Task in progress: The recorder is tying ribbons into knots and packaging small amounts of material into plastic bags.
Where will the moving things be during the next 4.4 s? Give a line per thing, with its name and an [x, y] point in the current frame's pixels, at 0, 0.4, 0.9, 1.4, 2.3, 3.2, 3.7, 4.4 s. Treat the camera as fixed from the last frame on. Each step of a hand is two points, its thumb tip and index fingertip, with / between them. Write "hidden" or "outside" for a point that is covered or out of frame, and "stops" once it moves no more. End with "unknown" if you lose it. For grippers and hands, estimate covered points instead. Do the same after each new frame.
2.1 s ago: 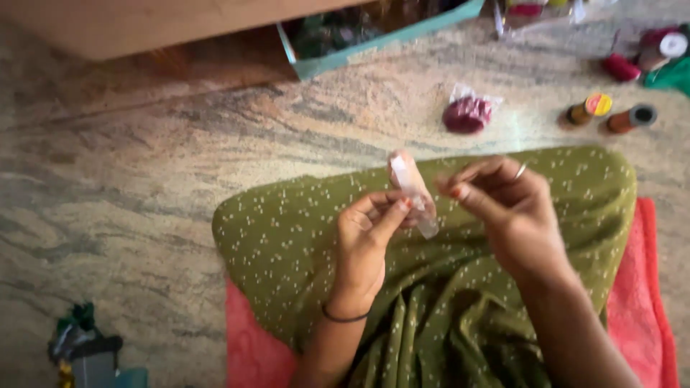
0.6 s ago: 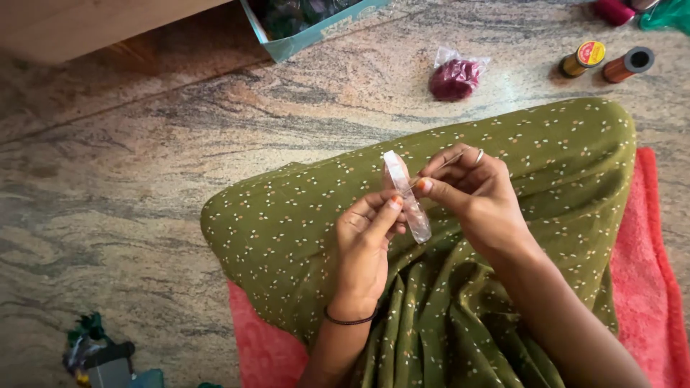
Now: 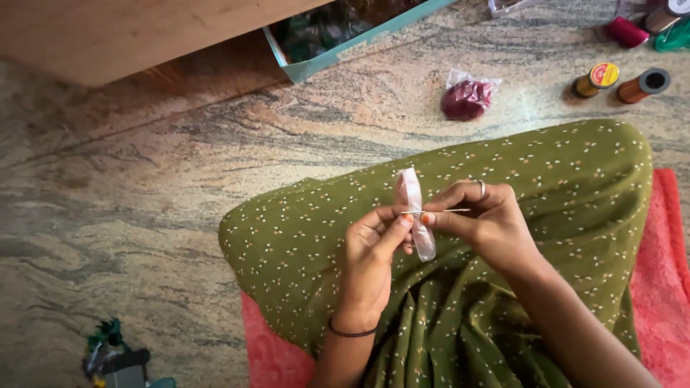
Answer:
small clear plastic bag: [415, 212] [417, 209] [419, 212] [417, 216] [400, 209] [393, 190] [403, 192] [396, 202]
peach thread bundle: [403, 196] [407, 190] [412, 193] [415, 196] [392, 197] [384, 184] [397, 189] [390, 196]
thin metal needle: [440, 211] [437, 205] [433, 208] [432, 206] [400, 210] [414, 183] [421, 191] [407, 189]
left hand: [404, 220]/[410, 213] [406, 219]/[411, 212] [407, 222]/[412, 215] [405, 224]/[410, 217] [404, 226]/[404, 224] [391, 211]/[391, 203] [392, 219]/[395, 207] [396, 223]/[401, 222]
right hand: [430, 219]/[429, 213] [454, 204]/[449, 200] [454, 203]/[446, 203] [440, 207]/[435, 203] [428, 216]/[419, 201] [407, 211]/[402, 202] [409, 206]/[406, 206] [404, 229]/[410, 220]

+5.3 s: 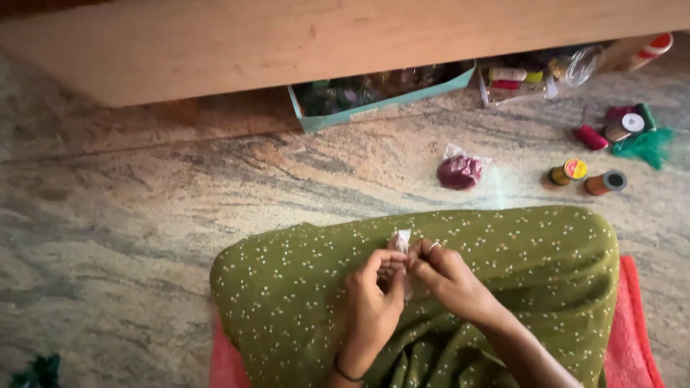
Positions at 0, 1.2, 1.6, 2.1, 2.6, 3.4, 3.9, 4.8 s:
small clear plastic bag: [402, 252] [380, 254] [372, 257] [385, 245] [411, 247] [407, 240] [418, 257] [392, 99]
peach thread bundle: [397, 247] [394, 258] [386, 259] [384, 244] [425, 240] [411, 232] [412, 247] [412, 302]
thin metal needle: hidden [398, 193] hidden hidden hidden [439, 216] [448, 229] hidden
left hand: [403, 268]/[404, 258] [371, 252]/[358, 232] [357, 264]/[338, 239] [392, 254]/[371, 229] [389, 259]/[387, 254] [371, 250]/[384, 250] [360, 247]/[399, 245] [391, 299]/[390, 286]
right hand: [417, 260]/[413, 265] [395, 209]/[392, 217] [397, 93]/[397, 93] [408, 231]/[398, 235] [440, 239]/[437, 238] [433, 240]/[429, 238] [445, 258]/[438, 247] [424, 110]/[419, 103]

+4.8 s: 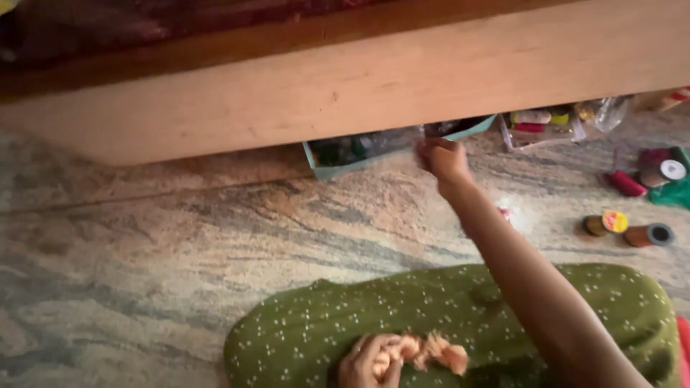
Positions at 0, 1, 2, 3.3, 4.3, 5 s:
peach thread bundle: [420, 354] [426, 346] [451, 347] stops
plastic packet of maroon thread: [503, 217] [503, 217] [468, 192] [482, 330] [478, 331] [458, 328]
left hand: [398, 356]/[397, 341] [417, 357]/[415, 331] [486, 280]/[482, 254] [441, 303]/[451, 296] [441, 314]/[453, 309] [430, 305]/[440, 301]
right hand: [426, 148]/[421, 141] [562, 182]/[555, 159] [483, 199]/[478, 198] [494, 339]/[494, 324] [476, 316]/[486, 330] [520, 268]/[518, 273]

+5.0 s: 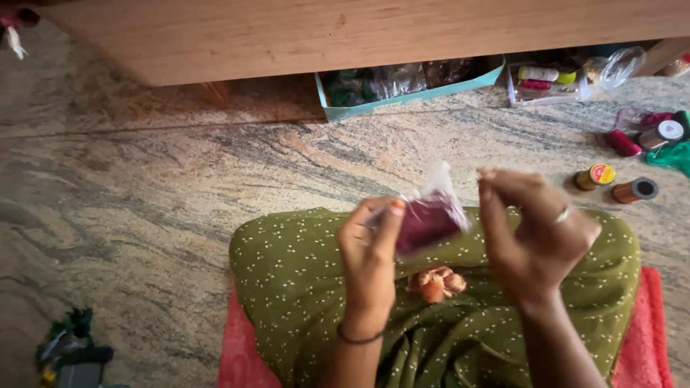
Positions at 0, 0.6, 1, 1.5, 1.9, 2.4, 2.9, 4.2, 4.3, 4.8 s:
plastic packet of maroon thread: [426, 219] [438, 199] [440, 195] [432, 205] [429, 212] [406, 217] [423, 222] [435, 213] [434, 217] [422, 218]
thin metal needle: [439, 200] [441, 191] [439, 190] hidden hidden hidden [486, 191] [476, 214] hidden hidden
left hand: [407, 210]/[417, 209] [413, 199]/[423, 190] [413, 202]/[424, 194] [413, 204]/[419, 204] [423, 207]/[427, 205] [387, 217]/[390, 214] [401, 214]/[408, 204] [418, 224]/[416, 224] [419, 227]/[417, 228] [424, 232]/[416, 239]
right hand: [491, 177]/[489, 180] [452, 199]/[455, 185] [451, 196]/[450, 188] [443, 194]/[439, 193] [450, 189]/[446, 187] [511, 140]/[512, 133] [464, 197]/[459, 180] [483, 229]/[476, 217] [466, 230]/[466, 225] [452, 244]/[458, 232]

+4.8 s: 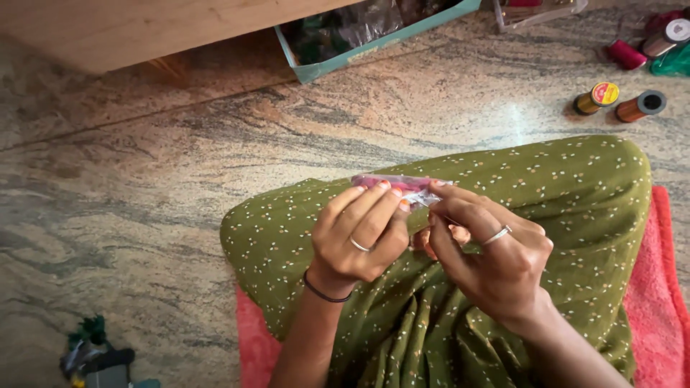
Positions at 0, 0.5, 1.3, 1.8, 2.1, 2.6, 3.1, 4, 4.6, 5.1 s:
plastic packet of maroon thread: [403, 189] [396, 191] [448, 239] [450, 227] [427, 222] [427, 235] [411, 210] [403, 235] [407, 202] [409, 195]
thin metal needle: hidden hidden [522, 118] [526, 201] [496, 203] [450, 205] [447, 193] [432, 218] hidden hidden
left hand: [405, 205]/[398, 214] [401, 205]/[395, 207] [425, 235]/[417, 240] [435, 243]/[421, 230] [444, 245]/[433, 246] [445, 254]/[435, 245] [431, 234]/[425, 220] [401, 236]/[405, 228] [394, 229]/[390, 215] [399, 218]/[393, 207]
right hand: [438, 214]/[441, 200] [425, 206]/[431, 198] [526, 122]/[527, 122] [511, 189]/[503, 183] [482, 206]/[477, 206] [454, 236]/[442, 230] [450, 214]/[445, 217] [417, 241]/[408, 234] [419, 221]/[411, 215] [419, 219]/[409, 209]

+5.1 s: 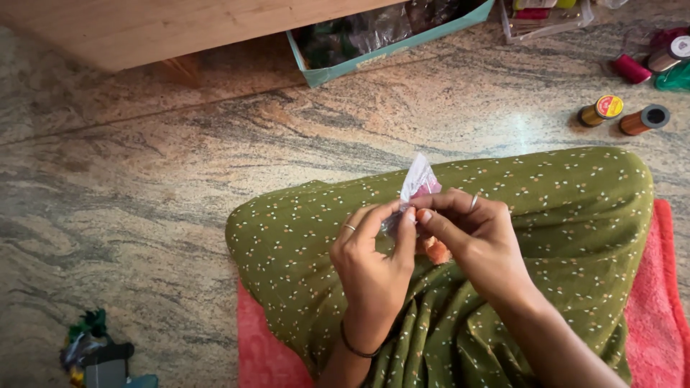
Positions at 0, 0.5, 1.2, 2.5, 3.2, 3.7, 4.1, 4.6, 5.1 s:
plastic packet of maroon thread: [415, 191] [424, 187] [432, 191] [416, 207] [411, 204] [422, 194] [412, 196] [428, 196] [432, 196]
thin metal needle: hidden hidden hidden [437, 171] [438, 181] [438, 196] stops
left hand: [405, 213]/[399, 202] [400, 211]/[402, 198] [419, 219]/[426, 196] [406, 202]/[405, 195] [396, 198]/[398, 189] [404, 202]/[409, 207] [394, 198]/[401, 196] [406, 201]/[409, 200] [410, 199]/[411, 200]
right hand: [424, 216]/[414, 205] [420, 216]/[412, 207] [439, 205]/[436, 211] [426, 201]/[421, 191] [422, 206]/[417, 192] [417, 209]/[422, 200] [441, 205]/[427, 198] [453, 201]/[447, 194] [454, 196]/[448, 190]

